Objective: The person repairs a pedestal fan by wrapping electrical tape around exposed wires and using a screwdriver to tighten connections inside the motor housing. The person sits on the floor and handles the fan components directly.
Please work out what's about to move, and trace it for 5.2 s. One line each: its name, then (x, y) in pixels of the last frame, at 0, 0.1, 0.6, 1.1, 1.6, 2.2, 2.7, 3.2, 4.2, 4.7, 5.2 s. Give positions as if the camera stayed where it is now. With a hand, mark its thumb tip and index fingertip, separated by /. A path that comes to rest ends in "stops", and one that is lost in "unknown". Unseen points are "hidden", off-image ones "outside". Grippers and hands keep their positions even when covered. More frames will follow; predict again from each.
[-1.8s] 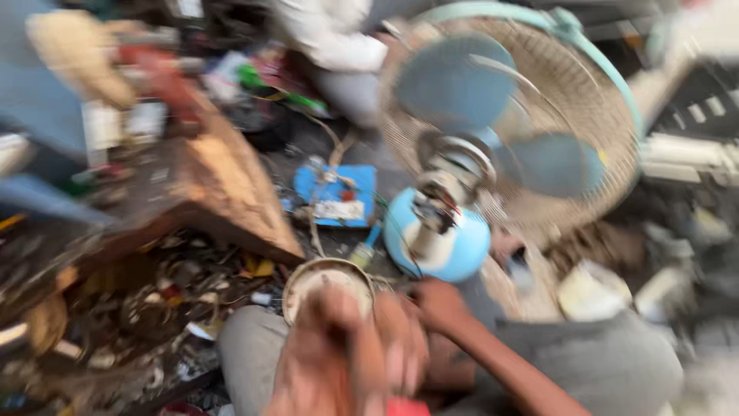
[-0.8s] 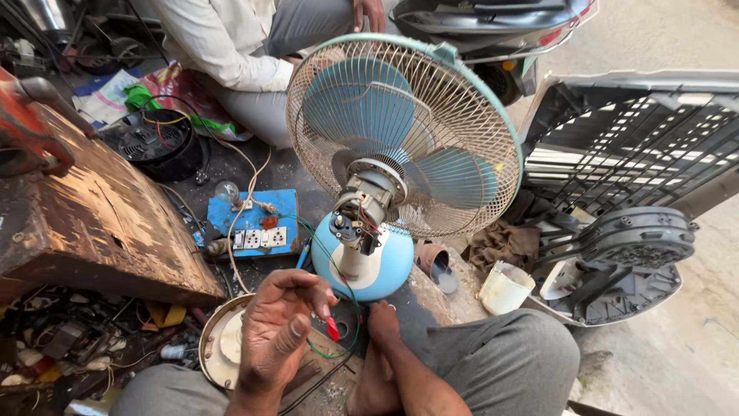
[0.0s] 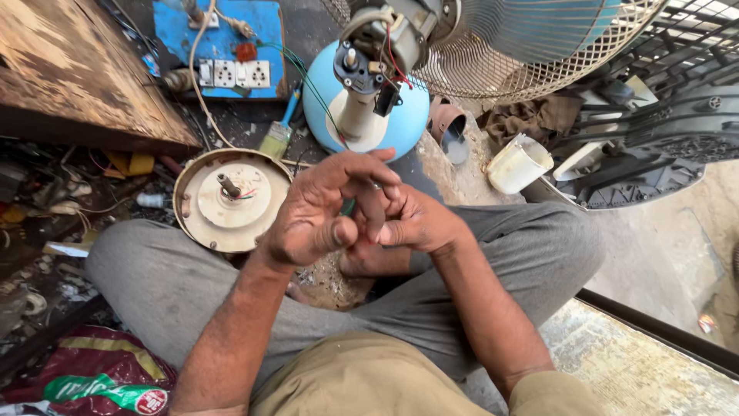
piece of red electrical tape: (425, 112) (434, 101) (479, 48) (435, 70) (448, 62) (433, 54) (434, 56) (435, 54) (435, 72) (425, 70) (419, 74)
left hand: (346, 235)/(387, 178) (347, 249)/(394, 193) (391, 122)/(381, 93) (386, 84)/(380, 87) (398, 89)/(391, 83) (414, 68)/(419, 44) (422, 61)/(417, 50) (426, 61)/(427, 35) (418, 69)/(419, 54) (409, 70)/(411, 66) (409, 71)/(411, 61)
right hand: (377, 236)/(372, 234) (376, 247)/(374, 242) (479, 81)/(470, 90) (435, 85)/(430, 89) (443, 79)/(440, 67) (439, 61)/(429, 64) (431, 71)/(462, 33) (443, 64)/(459, 31) (449, 63)/(456, 33) (430, 69)/(426, 57) (424, 69)/(440, 44)

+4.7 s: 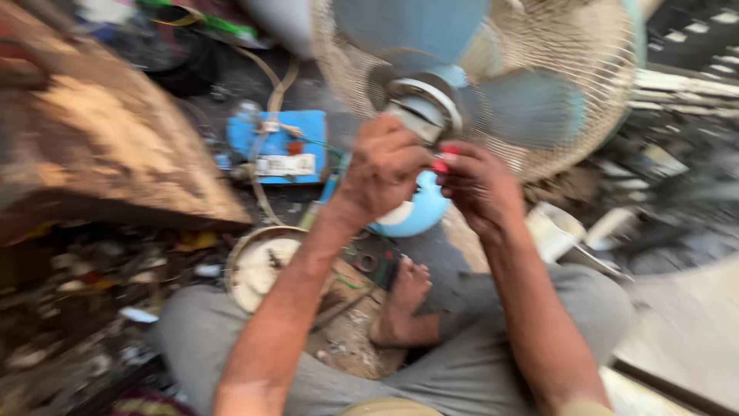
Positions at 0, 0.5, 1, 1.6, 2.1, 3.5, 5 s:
piece of red electrical tape: (442, 159) (434, 165) (443, 155) (445, 157) (439, 163) (427, 170) (427, 170)
left hand: (425, 164)/(426, 162) (425, 165)/(425, 158) (424, 166)/(425, 161) (427, 161)/(427, 154) (423, 160)/(423, 156) (344, 280)/(329, 256) (356, 235)/(338, 243)
right hand: (446, 159)/(443, 148) (439, 162)/(450, 142) (442, 160)/(448, 145) (460, 160)/(483, 139) (455, 160)/(454, 137) (350, 272)/(351, 263) (366, 253)/(378, 258)

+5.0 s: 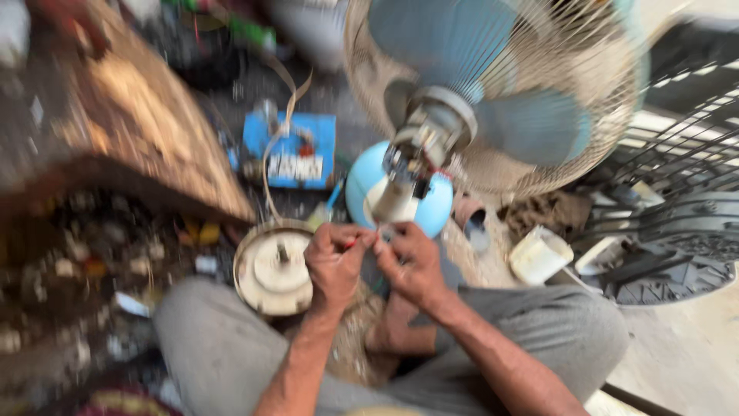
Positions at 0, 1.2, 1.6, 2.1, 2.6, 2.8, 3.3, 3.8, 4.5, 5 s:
piece of red electrical tape: (445, 176) (445, 176) (445, 176) (445, 176) (473, 154) (476, 144) (496, 143) stops
piece of red electrical tape: (350, 243) (398, 288) (411, 294) (434, 183) (446, 168) (451, 162) (463, 147) (463, 158) (464, 172) (459, 176)
black capacitor with wires: (421, 186) (421, 186) (421, 186) (427, 188) (433, 191) (437, 186) (436, 184) (441, 188) (439, 192) hidden
left hand: (370, 233)/(352, 239) (389, 298)/(393, 282) (409, 292)/(421, 271) (424, 182)/(426, 166) (446, 165)/(446, 156) (452, 156)/(455, 145) (456, 154)/(457, 145) (459, 153)/(456, 151) (452, 163)/(456, 161) (449, 170)/(456, 168)
right hand: (378, 251)/(388, 257) (401, 274)/(379, 275) (423, 294)/(416, 290) (436, 190)/(439, 183) (467, 164)/(466, 168) (473, 154)/(469, 157) (461, 158)/(465, 147) (460, 163)/(462, 150) (461, 172)/(461, 156) (468, 162)/(460, 180)

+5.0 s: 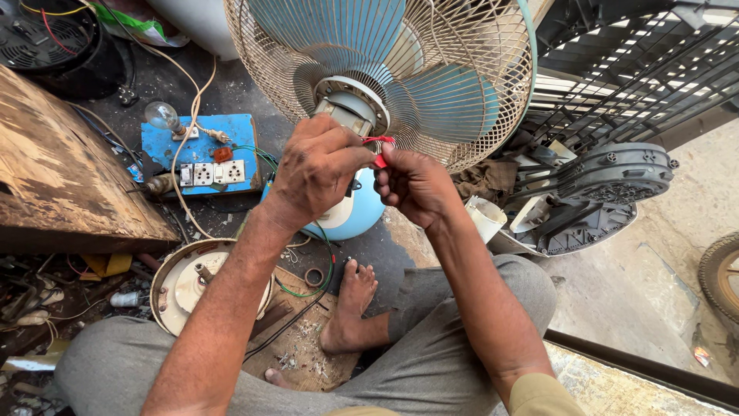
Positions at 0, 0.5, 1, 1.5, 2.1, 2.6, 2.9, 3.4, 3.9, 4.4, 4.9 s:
piece of red electrical tape: (385, 140) (385, 140) (385, 140) (385, 140) (385, 140) (385, 140) (385, 140) (385, 140) (339, 187) (341, 187) (330, 188)
piece of red electrical tape: (380, 162) (379, 163) (377, 165) (380, 164) (377, 168) (372, 158) (369, 153) (368, 169) (360, 176) (364, 178) (340, 177)
left hand: (364, 159)/(370, 156) (368, 159)/(367, 154) (370, 161)/(365, 157) (366, 165)/(363, 158) (367, 163)/(361, 157) (363, 173)/(364, 161) (338, 203)/(327, 178) (350, 211)/(341, 188) (360, 208)/(350, 184) (327, 174)/(336, 156) (323, 160)/(319, 165)
right hand: (386, 146)/(382, 165) (377, 161)/(376, 165) (379, 165)/(384, 157) (390, 165)/(395, 163) (380, 175)/(387, 155) (379, 166)/(377, 166) (375, 161)/(373, 165) (369, 182)/(372, 167) (363, 181)/(362, 167) (373, 172)/(362, 167) (356, 191)/(355, 169)

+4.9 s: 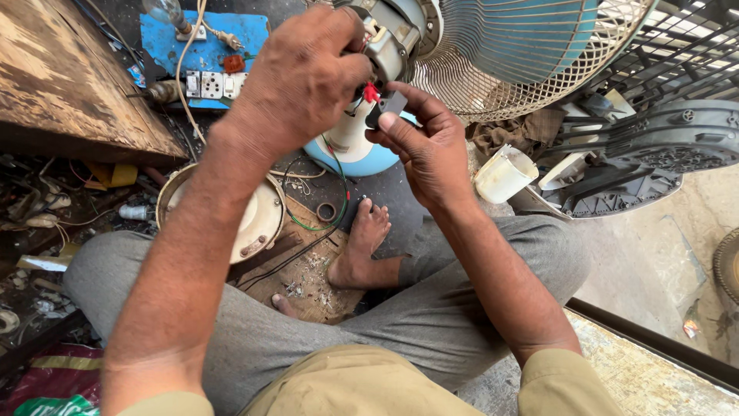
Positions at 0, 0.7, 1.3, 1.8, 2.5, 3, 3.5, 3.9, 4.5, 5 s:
piece of red electrical tape: (371, 91) (371, 99) (386, 100) (383, 100) (387, 95) (383, 97) hidden hidden hidden hidden
piece of red electrical tape: (369, 97) (374, 107) (389, 109) (385, 107) (385, 105) (385, 103) hidden hidden hidden hidden
black capacitor with wires: (387, 109) (386, 107) (394, 105) (388, 105) (397, 120) (392, 123) (388, 118) (386, 117) (385, 115) (392, 111)
left hand: (353, 71)/(347, 77) (352, 78)/(345, 71) (371, 91)/(353, 80) (361, 74)/(353, 73) (373, 73)/(380, 77) (369, 67)/(377, 65) (363, 65)/(375, 48) (362, 80)/(367, 65) (382, 78)/(395, 52) (389, 78)/(396, 59)
right hand: (386, 116)/(388, 90) (397, 104)/(393, 89) (400, 98)/(397, 88) (404, 97)/(399, 88) (404, 98)/(390, 94) (405, 100)/(375, 88) (389, 89)/(375, 75) (380, 94)/(381, 76) (391, 83)/(376, 75) (395, 81)/(381, 71)

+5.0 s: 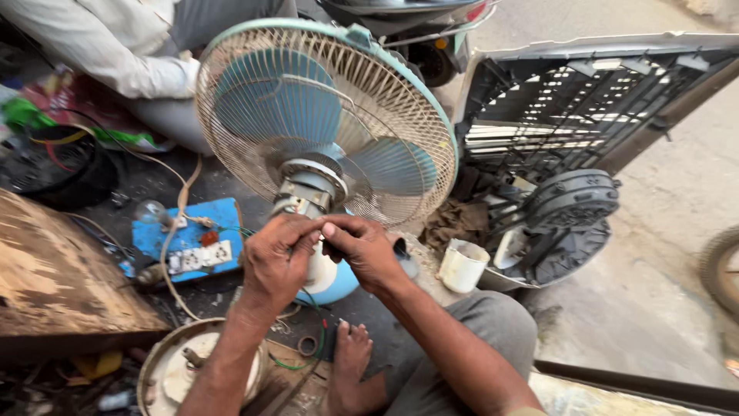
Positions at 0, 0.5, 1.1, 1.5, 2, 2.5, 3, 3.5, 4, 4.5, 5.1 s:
left hand: (317, 231)/(319, 218) (314, 240)/(315, 228) (315, 236)/(312, 225) (296, 229)/(298, 221) (309, 233)/(306, 228) (309, 239)/(302, 221) (310, 244)/(293, 225) (314, 243)/(307, 232) (315, 239)/(310, 215) (312, 234)/(288, 209) (311, 242)/(300, 227)

